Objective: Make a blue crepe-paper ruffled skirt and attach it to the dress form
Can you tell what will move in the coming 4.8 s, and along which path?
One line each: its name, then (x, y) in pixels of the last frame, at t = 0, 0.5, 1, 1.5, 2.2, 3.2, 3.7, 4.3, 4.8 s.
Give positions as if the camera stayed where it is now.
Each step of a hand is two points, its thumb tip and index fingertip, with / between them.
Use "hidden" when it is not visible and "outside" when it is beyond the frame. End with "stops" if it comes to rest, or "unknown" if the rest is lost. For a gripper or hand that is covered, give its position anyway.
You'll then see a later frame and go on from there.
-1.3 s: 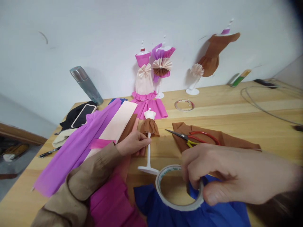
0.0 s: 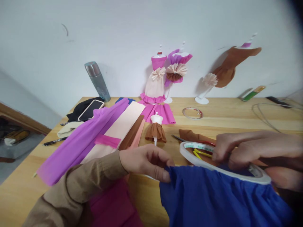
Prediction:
blue crepe-paper strip: (218, 199) (193, 159) (189, 156) (189, 155) (188, 155) (196, 163) (197, 166) (191, 162) (194, 170)
white tape roll: (196, 146) (186, 135) (180, 133) (179, 133) (179, 133) (187, 137) (188, 140) (184, 138) (181, 142)
left hand: (175, 182)/(170, 181) (152, 134)/(148, 136) (149, 131)/(146, 134) (150, 130)/(147, 135) (150, 130)/(146, 135) (147, 143)/(143, 143) (148, 141)/(145, 140) (143, 131)/(140, 131) (144, 136)/(156, 129)

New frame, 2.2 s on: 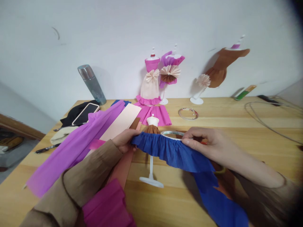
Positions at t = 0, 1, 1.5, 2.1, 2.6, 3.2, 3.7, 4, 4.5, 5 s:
blue crepe-paper strip: (185, 158) (192, 167) (193, 171) (187, 166) (190, 175) (207, 207) (198, 187) (190, 176) (182, 177) (182, 178)
white tape roll: (174, 136) (183, 140) (183, 143) (179, 140) (176, 145) (171, 166) (169, 152) (162, 147) stops
left hand: (146, 133)/(142, 139) (142, 147)/(138, 147) (143, 145)/(140, 144) (138, 135)/(135, 135) (138, 140)/(150, 133) (177, 192)/(170, 201) (169, 174)/(169, 181) (166, 165)/(162, 174) (165, 165)/(161, 172) (168, 166)/(162, 174)
right hand: (180, 139)/(184, 146) (194, 149)/(195, 152) (200, 153)/(195, 154) (198, 145)/(190, 152) (196, 151)/(184, 153) (203, 167)/(180, 159) (200, 153)/(198, 168) (192, 164)/(200, 169) (184, 168)/(178, 164) (185, 164)/(180, 166)

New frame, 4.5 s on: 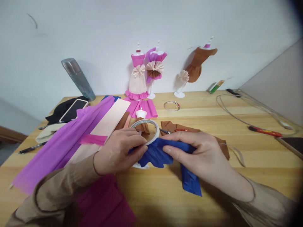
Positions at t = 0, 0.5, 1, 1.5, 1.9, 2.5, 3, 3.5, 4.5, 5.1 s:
blue crepe-paper strip: (160, 154) (160, 155) (159, 155) (158, 155) (159, 153) (154, 155) (154, 155) (158, 156) (163, 156) (166, 155)
left hand: (147, 146)/(145, 153) (150, 147)/(146, 155) (150, 148)/(147, 154) (150, 148)/(146, 156) (149, 147)/(144, 154) (150, 146)/(146, 154) (150, 147)/(147, 153) (151, 148)/(145, 157) (153, 152)/(150, 160) (149, 148)/(149, 154)
right hand: (162, 147)/(158, 145) (163, 144)/(159, 146) (163, 147)/(159, 150) (160, 150)/(162, 150) (163, 144)/(155, 146) (165, 151)/(155, 148) (162, 149)/(154, 149) (163, 145)/(161, 150) (158, 143)/(165, 151) (164, 139)/(168, 145)

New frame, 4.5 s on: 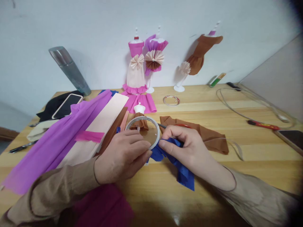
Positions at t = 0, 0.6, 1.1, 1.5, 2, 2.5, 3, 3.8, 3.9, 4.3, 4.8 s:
blue crepe-paper strip: (163, 153) (167, 153) (168, 153) (161, 157) (161, 158) (161, 161) (172, 155) (169, 140) (167, 128) (171, 122) (163, 123)
white tape roll: (143, 133) (146, 132) (146, 133) (147, 134) (148, 136) (146, 139) (146, 136) (139, 121) (131, 113) (123, 109) (121, 108)
left hand: (152, 150)/(149, 159) (148, 146)/(148, 151) (149, 146)/(150, 152) (152, 148)/(148, 157) (153, 151)/(150, 160) (155, 157)/(152, 166) (143, 146)/(134, 155) (127, 129)/(130, 133) (120, 121)/(123, 124) (122, 123)/(124, 126) (118, 117)/(114, 127)
right hand: (157, 140)/(166, 148) (165, 136)/(169, 141) (167, 138)/(171, 143) (165, 144)/(161, 147) (163, 140)/(166, 145) (162, 143)/(169, 148) (170, 132)/(178, 137) (196, 131)/(179, 129) (203, 119)/(179, 122) (197, 121)/(195, 121) (189, 117)/(191, 120)

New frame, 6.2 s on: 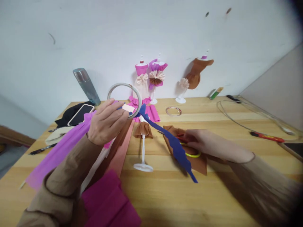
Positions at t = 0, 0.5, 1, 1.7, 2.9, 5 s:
blue crepe-paper strip: (170, 140) (158, 151) (148, 160) (151, 152) (151, 154) (160, 165)
white tape roll: (125, 100) (127, 110) (143, 115) (140, 116) (141, 117) (147, 126)
scissors with red and yellow handles: (187, 146) (184, 140) (210, 146) (201, 143) hidden hidden
left hand: (123, 118)/(131, 118) (133, 125)/(136, 125) (136, 130)/(142, 130) (139, 131)/(141, 135) (139, 136)/(144, 136) (142, 149)/(152, 144)
right hand: (183, 142)/(185, 143) (188, 144)/(181, 134) (199, 155)/(198, 137) (197, 146)/(196, 123) unknown

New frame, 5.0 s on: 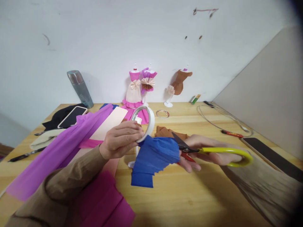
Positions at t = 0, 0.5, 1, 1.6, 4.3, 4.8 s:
white tape roll: (143, 124) (142, 123) (141, 123) (141, 123) (145, 129) (145, 129)

